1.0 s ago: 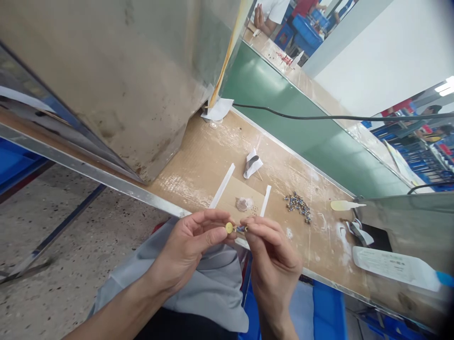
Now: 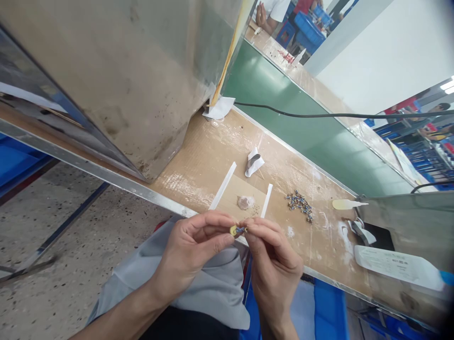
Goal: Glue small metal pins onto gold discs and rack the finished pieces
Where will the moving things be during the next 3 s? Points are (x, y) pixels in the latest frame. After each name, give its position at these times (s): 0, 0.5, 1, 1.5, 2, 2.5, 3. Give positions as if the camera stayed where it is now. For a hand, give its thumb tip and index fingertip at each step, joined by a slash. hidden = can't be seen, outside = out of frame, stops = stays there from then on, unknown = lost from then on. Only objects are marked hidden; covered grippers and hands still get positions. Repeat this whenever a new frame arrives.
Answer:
gold disc: (233, 230) (236, 232) (238, 233) (237, 234) (236, 235) (241, 237) hidden
small metal pin: (240, 230) (241, 232) (240, 237) (238, 239) (238, 247) (244, 249) hidden
left hand: (238, 236)/(235, 225) (239, 238)/(238, 228) (242, 239)/(242, 235) (242, 236)/(234, 222) (232, 238)/(230, 217) (238, 240)/(239, 219) (278, 271)/(266, 247)
right hand: (248, 233)/(247, 231) (250, 237)/(247, 235) (245, 249)/(245, 247) (239, 255)/(235, 254) (244, 240)/(241, 234) (247, 242)/(247, 239) (282, 278)/(292, 273)

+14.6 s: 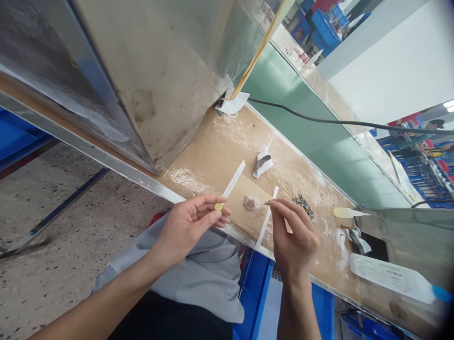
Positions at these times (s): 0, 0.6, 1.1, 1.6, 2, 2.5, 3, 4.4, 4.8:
gold disc: (219, 206) (220, 207) (220, 207) (234, 222) (240, 228) (240, 230) (240, 231) (242, 237) (250, 238)
small metal pin: (267, 203) (266, 205) (265, 204) (263, 226) (248, 229) (247, 231) (246, 235) (245, 242) (255, 246)
left hand: (225, 210)/(227, 200) (226, 209)/(228, 201) (227, 210)/(228, 201) (241, 227)/(242, 216) (245, 234)/(255, 220) (244, 236)/(256, 217) (244, 236)/(252, 223) (241, 241)/(258, 241) (248, 244)/(256, 241)
right hand: (276, 209)/(267, 206) (275, 208)/(267, 205) (275, 206)/(268, 203) (273, 229)/(270, 227) (256, 234)/(254, 231) (255, 235)/(253, 233) (257, 240)/(251, 239) (253, 260)/(244, 255) (259, 264)/(252, 261)

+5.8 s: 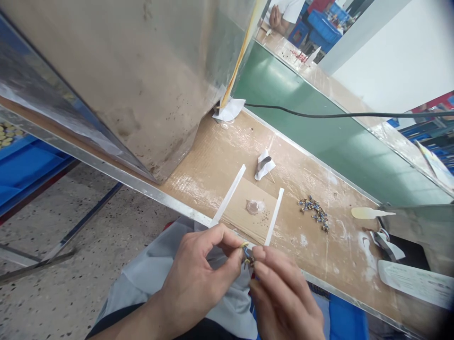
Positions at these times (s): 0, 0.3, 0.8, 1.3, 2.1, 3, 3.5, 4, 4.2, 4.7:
gold disc: (245, 246) (246, 249) (247, 250) (252, 253) (285, 285) hidden hidden hidden hidden hidden
small metal pin: (248, 259) (250, 262) (250, 262) (250, 254) (281, 277) hidden hidden hidden hidden hidden
left hand: (238, 249)/(244, 257) (241, 253)/(247, 262) (242, 253)/(248, 263) (257, 259)/(254, 268) (286, 284)/(280, 300) (287, 311)/(271, 319) (280, 307)/(265, 314) unknown
right hand: (258, 270)/(255, 263) (255, 252)/(251, 249) (256, 253)/(252, 253) (255, 256)/(249, 253) (286, 284)/(280, 277) (307, 287)/(304, 289) (304, 283)/(301, 283) (290, 288)/(287, 289) (279, 288)/(276, 279) (280, 285)/(273, 276)

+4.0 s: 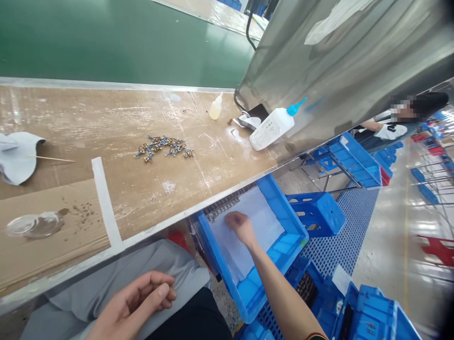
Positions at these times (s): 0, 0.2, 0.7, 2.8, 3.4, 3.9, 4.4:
right hand: (227, 215)/(228, 216) (219, 225)/(214, 222) (218, 222)/(211, 222) unknown

